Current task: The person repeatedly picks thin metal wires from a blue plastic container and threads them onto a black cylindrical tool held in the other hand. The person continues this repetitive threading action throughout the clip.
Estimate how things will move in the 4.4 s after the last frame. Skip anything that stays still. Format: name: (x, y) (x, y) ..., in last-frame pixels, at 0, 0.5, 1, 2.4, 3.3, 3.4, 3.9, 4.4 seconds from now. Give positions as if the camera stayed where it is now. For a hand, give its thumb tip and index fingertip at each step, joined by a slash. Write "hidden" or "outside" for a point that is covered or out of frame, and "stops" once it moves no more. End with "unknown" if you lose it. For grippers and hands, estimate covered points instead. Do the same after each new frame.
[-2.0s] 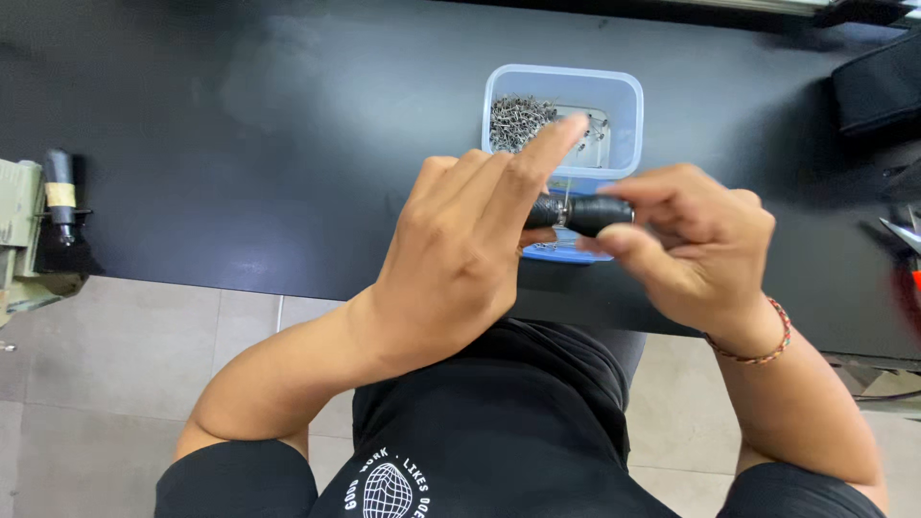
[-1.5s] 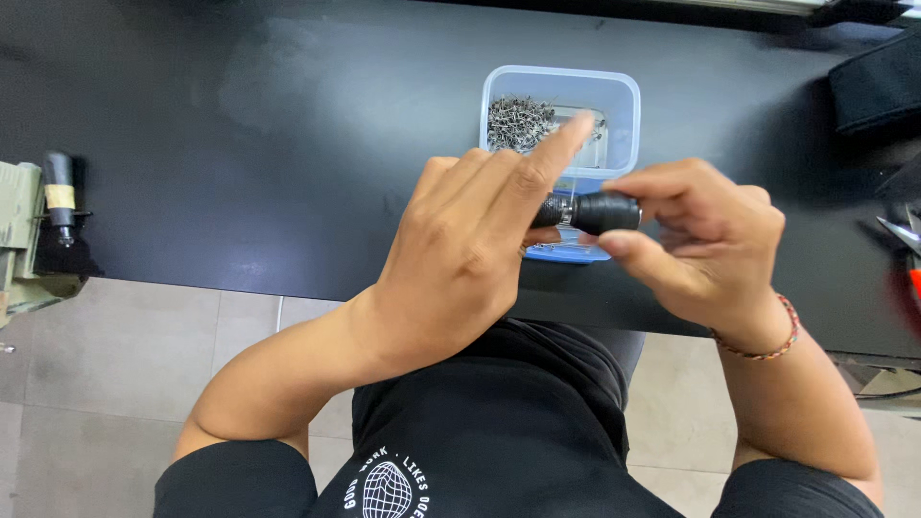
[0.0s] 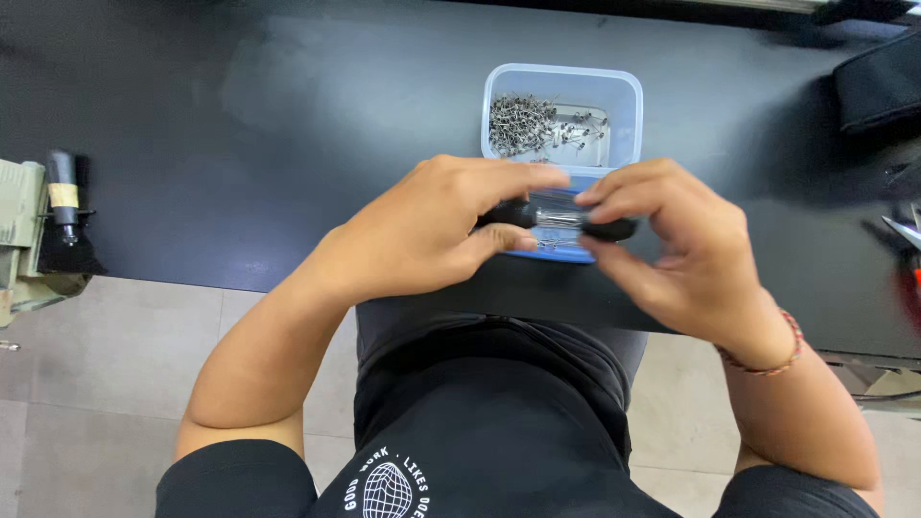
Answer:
black-handled tool with metal pin: (511, 214) (502, 216) (495, 218) (541, 216) (527, 208) stops
thin metal wire: hidden hidden (545, 217) (553, 169) (569, 273) (576, 240) (565, 225) hidden
left hand: (529, 241)/(566, 182) (496, 200)/(502, 210) (465, 224)/(521, 206) (536, 209)/(549, 203) (530, 208)/(596, 191) (509, 198)/(571, 190) (512, 201)/(573, 193) (515, 200)/(581, 190)
right hand: (580, 236)/(600, 220) (560, 217)/(587, 215) (568, 215)/(571, 218) (626, 234)/(627, 209) (639, 174)/(613, 295) (638, 200)/(603, 166) (642, 196)/(611, 185) (647, 189)/(610, 192)

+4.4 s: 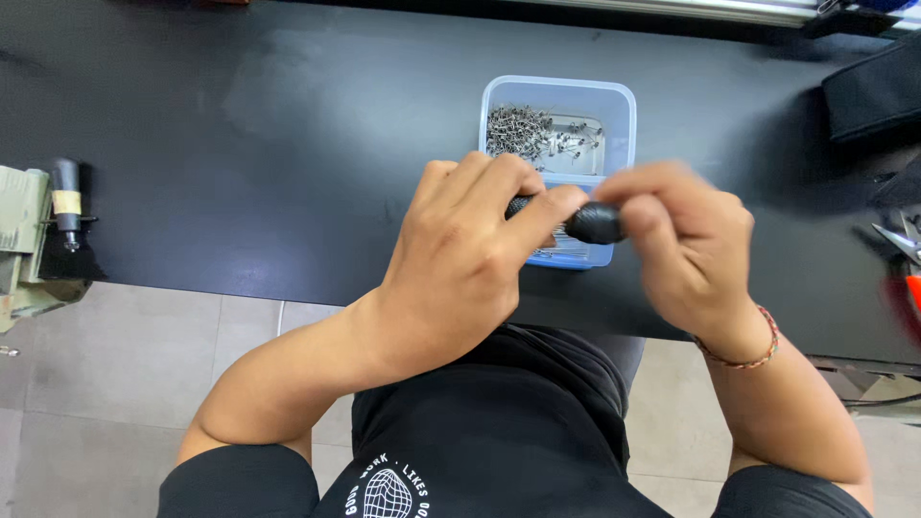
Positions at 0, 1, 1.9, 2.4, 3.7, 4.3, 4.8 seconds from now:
black-handled tool with metal pin: (518, 207) (499, 178) (476, 243) (490, 255) (531, 221) (542, 229) (520, 221)
black bulb-shaped winding tool: (596, 223) (600, 194) hidden hidden (615, 243) (592, 227) (607, 227)
thin metal wire: hidden hidden hidden hidden (541, 217) (557, 228) (563, 275)
left hand: (509, 206)/(574, 196) (516, 212)/(563, 83) (491, 260)/(497, 237) (500, 277)/(499, 246) (525, 220)/(539, 205) (540, 227)/(554, 213) (512, 210)/(589, 199)
right hand: (637, 195)/(603, 199) (575, 210)/(599, 181) (578, 219)/(578, 227) (589, 209)/(584, 220) (602, 262)/(606, 248) (627, 246)/(616, 206) (626, 181)/(622, 298)

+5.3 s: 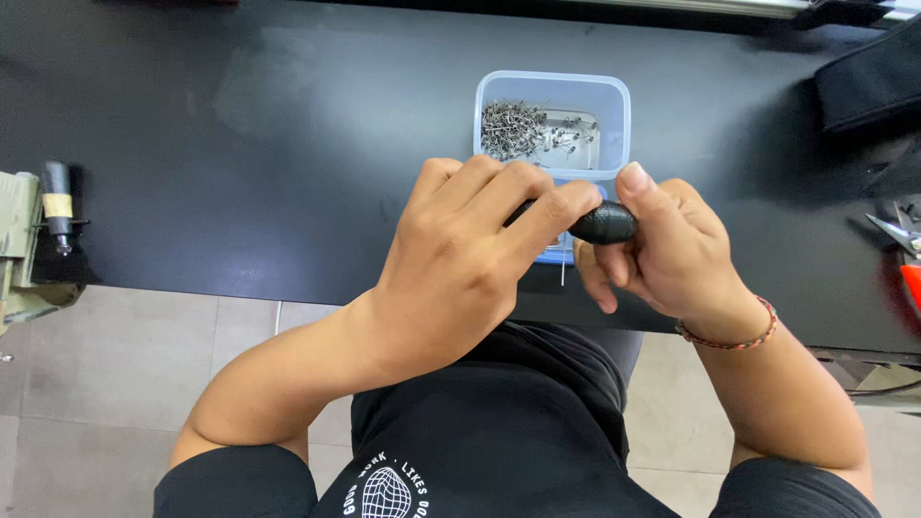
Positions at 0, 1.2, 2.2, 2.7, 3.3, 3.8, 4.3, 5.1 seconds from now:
black-handled tool with metal pin: (518, 213) (507, 196) (483, 228) (459, 227) (519, 273) (529, 255) (525, 216) (553, 218)
black bulb-shaped winding tool: (604, 223) (582, 213) hidden hidden (632, 257) (643, 240) (603, 219) (603, 222)
thin metal wire: (563, 263) (551, 219) hidden hidden hidden hidden hidden hidden
thin metal wire: hidden hidden hidden hidden (550, 270) (553, 215) (540, 211) (573, 218)
left hand: (521, 199)/(585, 196) (510, 201)/(562, 188) (501, 247)/(509, 220) (484, 249)/(507, 202) (534, 299)/(543, 269) (539, 275)/(558, 241) (520, 221)/(538, 198) (554, 222)/(575, 192)
right hand: (631, 171)/(627, 278) (600, 212)/(601, 176) (572, 215)/(568, 222) (561, 197)/(568, 203) (573, 243)/(556, 254) (578, 236)/(590, 175) (610, 249)/(622, 214) (628, 214)/(587, 215)

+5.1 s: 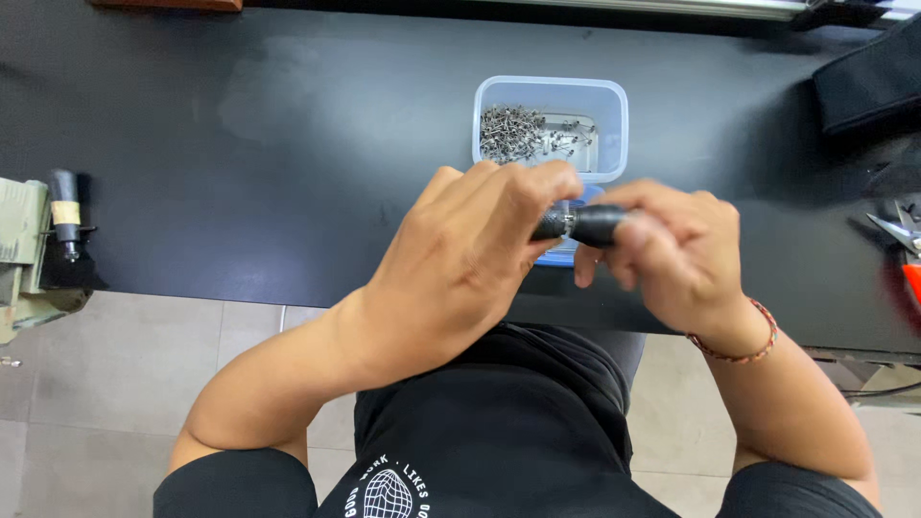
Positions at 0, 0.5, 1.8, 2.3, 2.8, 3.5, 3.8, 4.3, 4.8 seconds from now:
black-handled tool with metal pin: (548, 222) (541, 215) (505, 200) (493, 181) (486, 214) (512, 272) (526, 275) (530, 227) (532, 226)
black bulb-shaped winding tool: (599, 224) (596, 218) (587, 217) (591, 196) hidden hidden hidden (602, 228) (578, 227)
thin metal wire: hidden hidden hidden hidden hidden (547, 277) (558, 243) (532, 186) (546, 218)
left hand: (550, 225)/(569, 196) (539, 202)/(571, 121) (490, 208)/(565, 190) (513, 213)/(548, 75) (492, 238)/(518, 171) (534, 309)/(538, 269) (542, 299)/(559, 268) (523, 223)/(531, 216) (530, 230)/(539, 211)
right hand: (623, 217)/(584, 217) (596, 231)/(601, 211) (623, 180)/(591, 265) (568, 211)/(592, 183) (572, 225)/(570, 236) (573, 251)/(559, 261) (574, 247)/(565, 259) (613, 244)/(624, 190) (600, 242)/(591, 214)

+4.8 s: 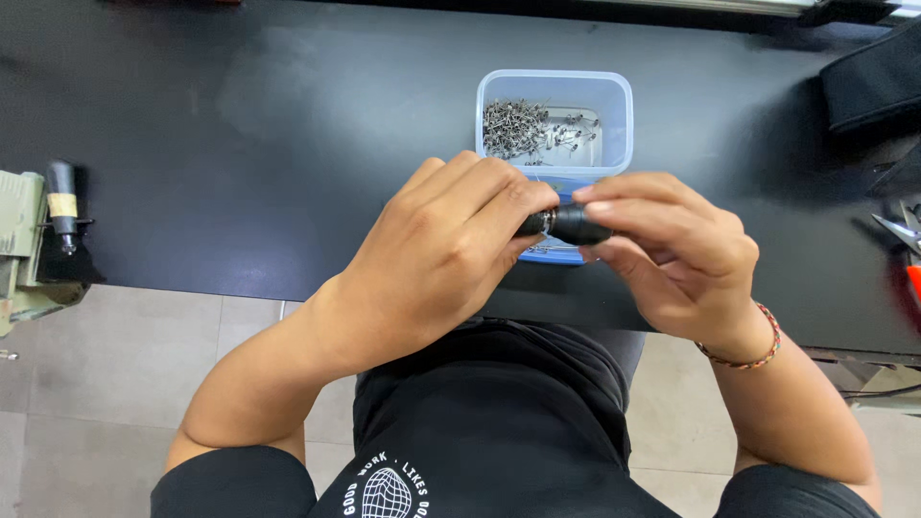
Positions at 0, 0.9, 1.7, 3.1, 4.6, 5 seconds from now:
black-handled tool with metal pin: (532, 223) (528, 211) (510, 203) (493, 205) (455, 186) (513, 285)
black bulb-shaped winding tool: (580, 224) (590, 214) (595, 219) hidden (614, 226) (612, 227)
thin metal wire: hidden hidden hidden hidden (556, 198) (581, 241)
left hand: (531, 227)/(540, 208) (551, 206)/(545, 113) (509, 204)/(570, 190) (492, 221)/(526, 166) (475, 202)/(490, 165) (523, 311)/(531, 279)
right hand: (601, 240)/(593, 212) (588, 233)/(603, 196) (634, 194)/(583, 239) (569, 223)/(563, 226) (567, 207)/(567, 211) (571, 265)/(560, 273)

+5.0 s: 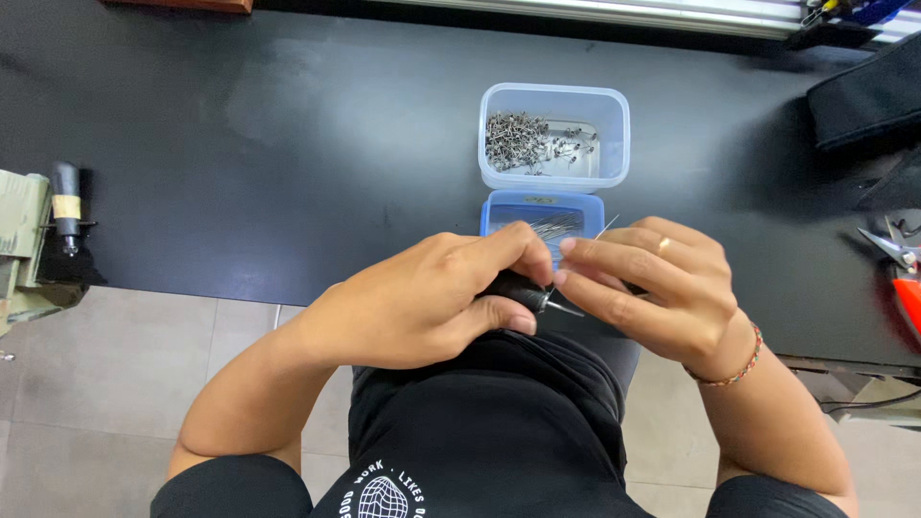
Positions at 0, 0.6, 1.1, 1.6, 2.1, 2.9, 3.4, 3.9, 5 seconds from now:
black-handled tool with metal pin: (518, 292) (528, 289) (533, 237) (544, 241) (520, 227) (544, 230) (544, 229) (545, 230) (477, 232)
black bulb-shaped winding tool: (612, 238) (610, 238) (608, 238) (584, 242) (597, 240) (597, 235) (600, 232) (597, 234) hidden
thin metal wire: (584, 250) (555, 287) (545, 233) (554, 264) (562, 287) (564, 230) (567, 223) (562, 230) hidden
left hand: (527, 318)/(535, 287) (544, 312)/(562, 285) (526, 231)/(539, 224) (526, 242)/(553, 229) (511, 222)/(580, 213) (545, 211)/(584, 150) (542, 217)/(580, 155) (555, 217)/(576, 152) (496, 258)/(525, 185)
right hand: (574, 274)/(563, 281) (586, 262)/(561, 276) (616, 261)/(622, 215) (624, 258)/(580, 254) (625, 194)/(599, 308) (612, 237)/(610, 239) (606, 249)/(604, 220) (569, 252)/(596, 214) (570, 232)/(566, 248)

